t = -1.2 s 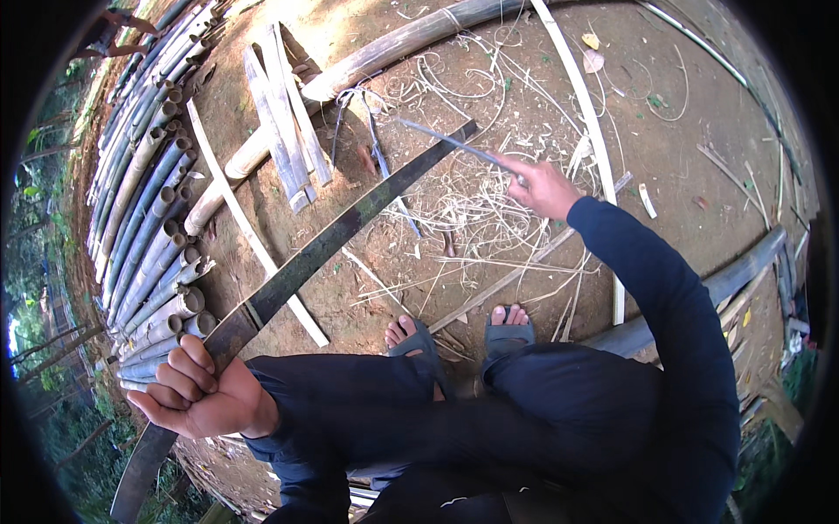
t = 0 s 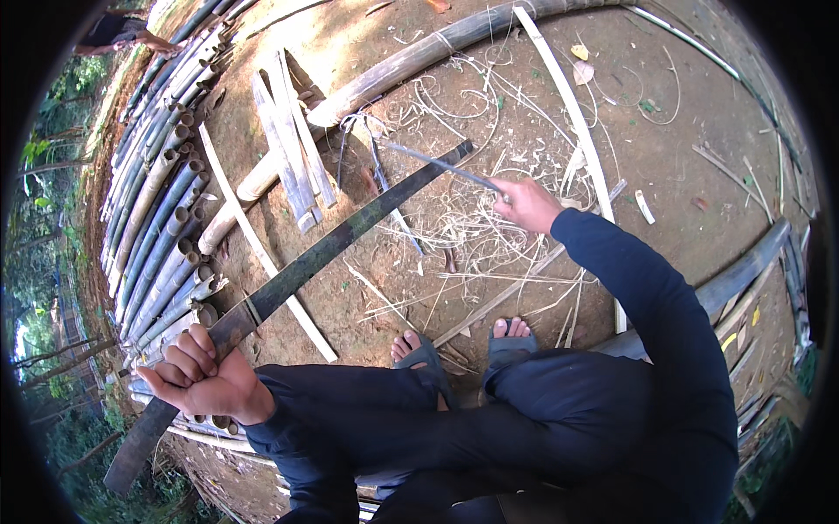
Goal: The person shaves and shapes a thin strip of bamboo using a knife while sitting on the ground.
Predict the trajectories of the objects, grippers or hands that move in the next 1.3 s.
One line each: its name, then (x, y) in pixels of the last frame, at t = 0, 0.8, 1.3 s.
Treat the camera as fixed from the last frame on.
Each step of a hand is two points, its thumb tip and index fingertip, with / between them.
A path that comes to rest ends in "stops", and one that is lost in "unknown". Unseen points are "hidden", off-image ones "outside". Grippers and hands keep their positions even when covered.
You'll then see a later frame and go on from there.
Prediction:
thin metal sharpening file: (444, 165) (459, 156) (498, 146)
right hand: (501, 201)/(491, 184) (497, 173)/(504, 177) (530, 171)/(535, 169)

